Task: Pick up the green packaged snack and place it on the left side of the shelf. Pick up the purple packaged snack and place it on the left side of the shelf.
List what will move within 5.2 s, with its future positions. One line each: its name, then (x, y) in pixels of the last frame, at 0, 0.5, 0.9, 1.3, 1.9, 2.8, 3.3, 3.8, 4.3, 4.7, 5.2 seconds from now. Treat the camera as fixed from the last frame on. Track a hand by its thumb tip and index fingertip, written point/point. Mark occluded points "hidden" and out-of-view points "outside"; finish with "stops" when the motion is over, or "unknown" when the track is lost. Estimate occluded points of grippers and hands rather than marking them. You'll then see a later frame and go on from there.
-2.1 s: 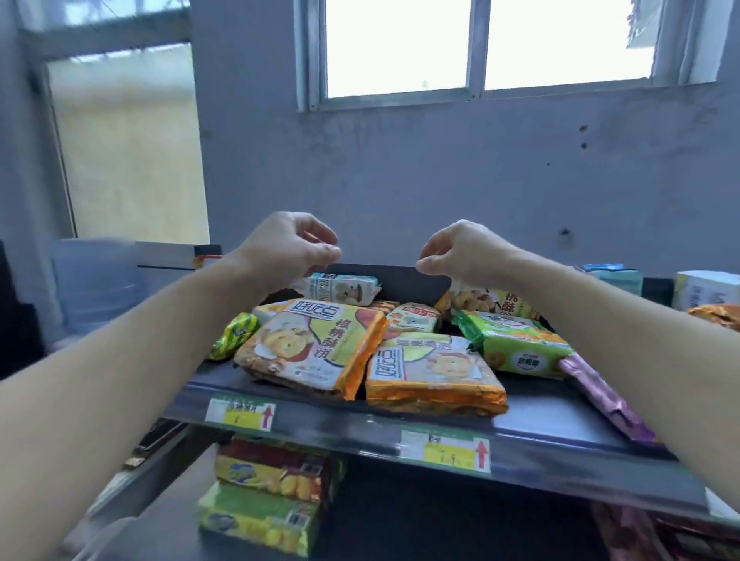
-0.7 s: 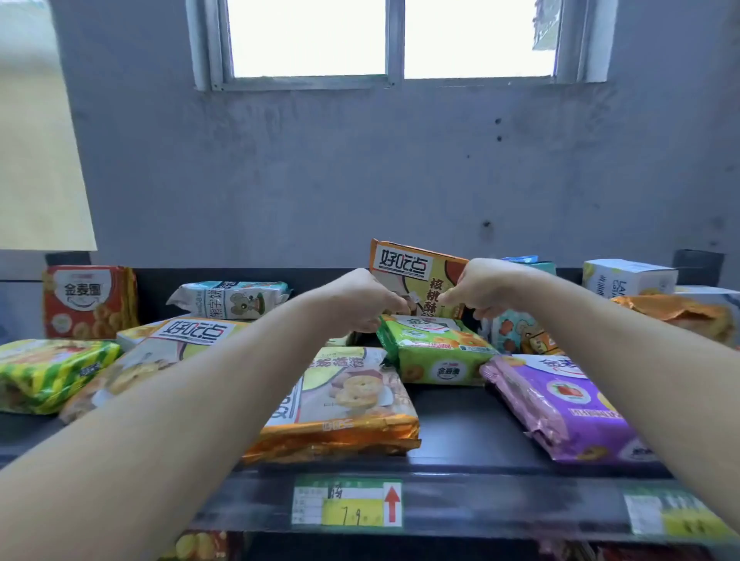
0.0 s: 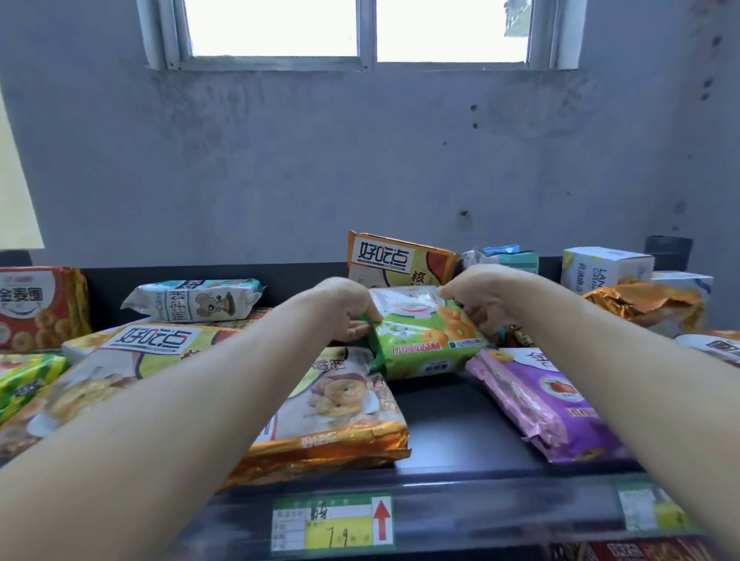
green ring-biscuit pack: (423, 331) (376, 257) (139, 191) outside outside outside outside outside outside outside hidden
left hand: (375, 325)/(376, 312) (329, 252)/(323, 239) (67, 187)/(43, 136) outside outside outside outside outside outside (88, 264)/(99, 241) (409, 315)/(423, 284)
right hand: (439, 295)/(459, 303) (420, 223)/(412, 236) (210, 158)/(216, 177) outside outside outside (5, 311)/outside outside/(2, 308) (47, 238)/(75, 249) (186, 227)/(210, 245) (453, 286)/(462, 297)

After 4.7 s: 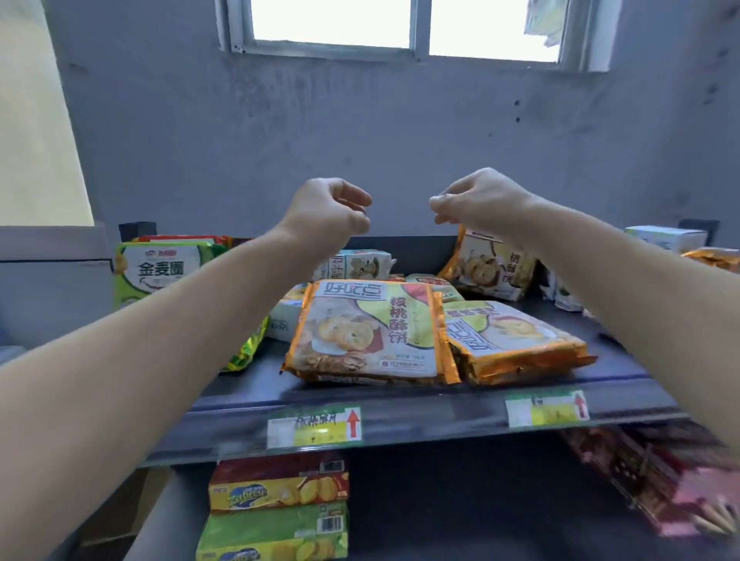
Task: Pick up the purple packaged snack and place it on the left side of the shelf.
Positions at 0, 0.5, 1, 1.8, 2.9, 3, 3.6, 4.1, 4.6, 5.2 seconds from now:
left hand: (367, 223)/(373, 205) (631, 256)/(636, 236) outside outside outside outside outside outside outside (725, 254)/(720, 238)
right hand: (431, 196)/(430, 211) (647, 238)/(639, 249) outside outside outside outside outside outside outside outside

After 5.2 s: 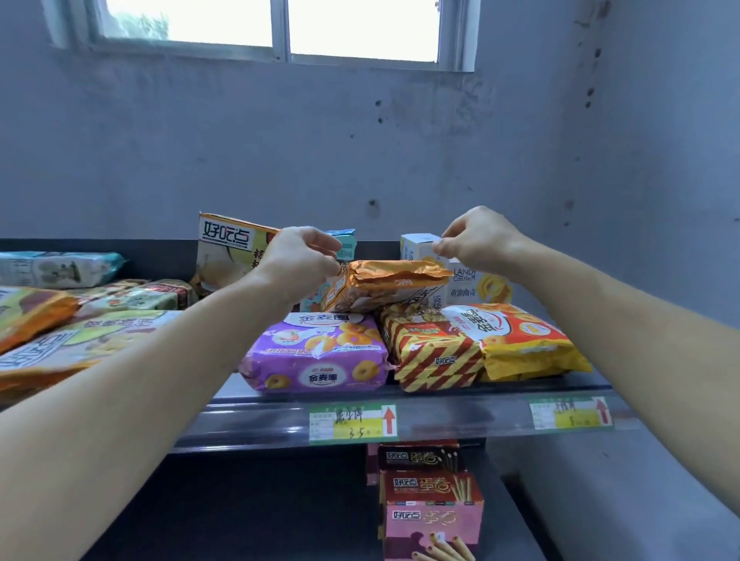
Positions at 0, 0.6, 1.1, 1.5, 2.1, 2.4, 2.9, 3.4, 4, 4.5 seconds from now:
purple ring-biscuit pack: (317, 350) (317, 352) (282, 346) (146, 307) outside outside outside outside outside outside
left hand: (337, 266)/(342, 248) (308, 332)/(275, 334) (277, 334)/(252, 324) (168, 299)/(156, 277) outside outside outside outside outside outside
right hand: (431, 241)/(437, 246) (363, 242)/(371, 255) (325, 331)/(360, 321) (229, 315)/(243, 303) outside outside outside outside outside outside

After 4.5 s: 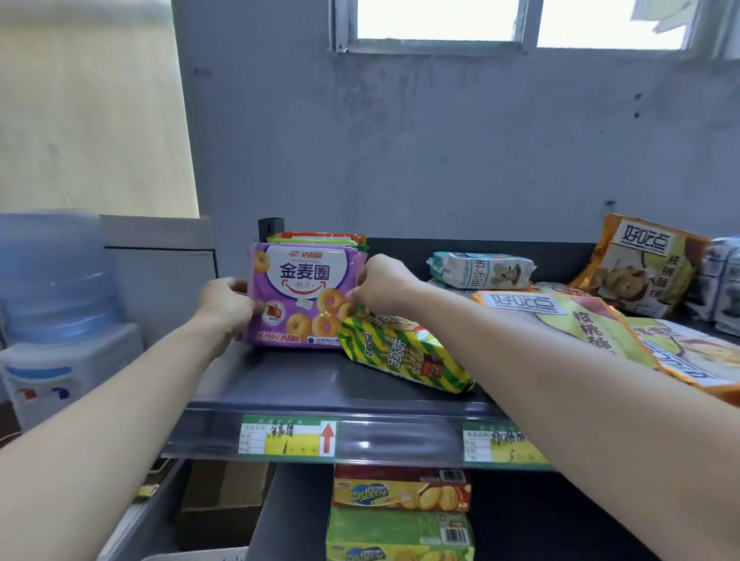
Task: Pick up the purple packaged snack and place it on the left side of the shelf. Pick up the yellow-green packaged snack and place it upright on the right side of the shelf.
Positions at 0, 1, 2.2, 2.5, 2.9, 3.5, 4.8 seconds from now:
purple ring-biscuit pack: (303, 295) (420, 306) (420, 306) (420, 306) (420, 306) (420, 306) hidden
yellow-green striped biscuit pack: (405, 352) (405, 352) (415, 344) (415, 340) (407, 331) (426, 232) outside
left hand: (263, 304)/(260, 291) (501, 251)/(490, 227) (440, 328)/(404, 344) (422, 348)/(408, 344) (420, 352)/(429, 347) (419, 263)/(419, 246) outside
right hand: (354, 292)/(357, 297) (550, 234)/(547, 243) (477, 295)/(469, 295) (459, 305)/(453, 302) (439, 323)/(441, 300) (471, 236)/(464, 236) outside

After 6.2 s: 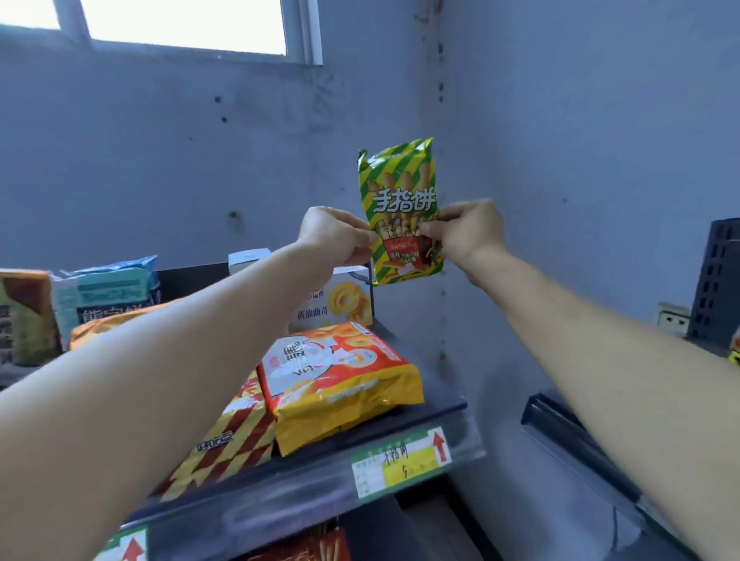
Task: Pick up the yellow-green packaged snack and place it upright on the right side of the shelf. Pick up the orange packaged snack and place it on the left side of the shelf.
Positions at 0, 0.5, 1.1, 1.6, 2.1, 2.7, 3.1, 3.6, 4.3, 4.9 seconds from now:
yellow-green striped biscuit pack: (400, 212) (392, 255) (313, 275) (324, 278) (323, 280) (310, 275) stops
orange-red ring-biscuit pack: (338, 379) (338, 379) (338, 379) (338, 379) (338, 379) (338, 379) (348, 378) (374, 375) (366, 263) outside
right hand: (419, 223)/(423, 217) (404, 262)/(410, 259) (327, 282)/(334, 278) (336, 284)/(343, 280) (339, 287)/(341, 285) (317, 273)/(328, 278) (307, 340)/(333, 335) (375, 325)/(405, 327) (406, 222)/(410, 218) outside

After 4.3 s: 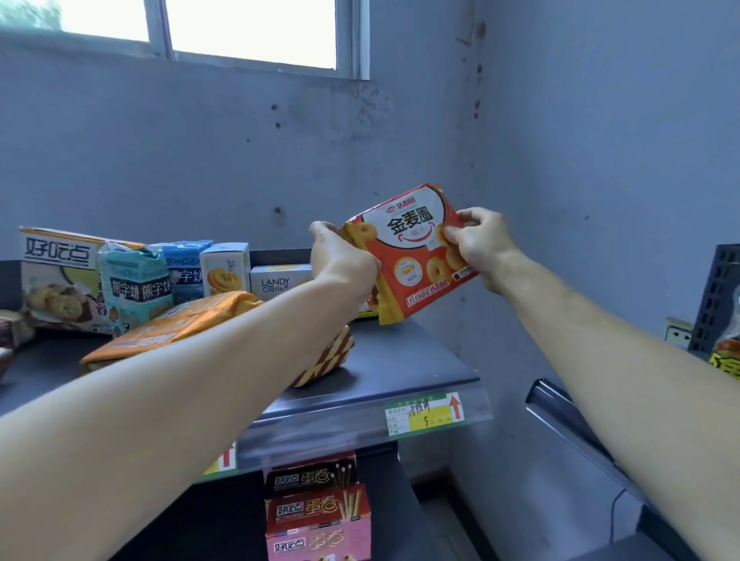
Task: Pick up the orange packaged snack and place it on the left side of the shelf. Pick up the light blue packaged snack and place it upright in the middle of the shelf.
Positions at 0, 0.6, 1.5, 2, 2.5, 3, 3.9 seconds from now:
orange-red ring-biscuit pack: (410, 252) (22, 216) hidden outside outside outside outside
left hand: (376, 260)/(344, 234) outside unknown
right hand: (441, 224)/(445, 222) (154, 205)/(163, 200) outside outside outside outside outside

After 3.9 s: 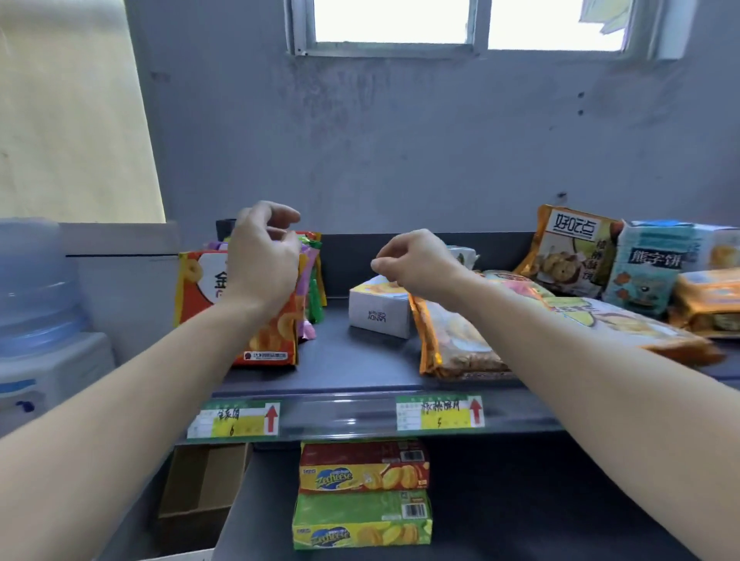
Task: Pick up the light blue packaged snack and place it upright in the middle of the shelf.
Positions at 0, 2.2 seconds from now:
left hand: (286, 224)/(296, 212) (439, 257)/(439, 263)
right hand: (371, 259)/(372, 265) (468, 212)/(463, 213)

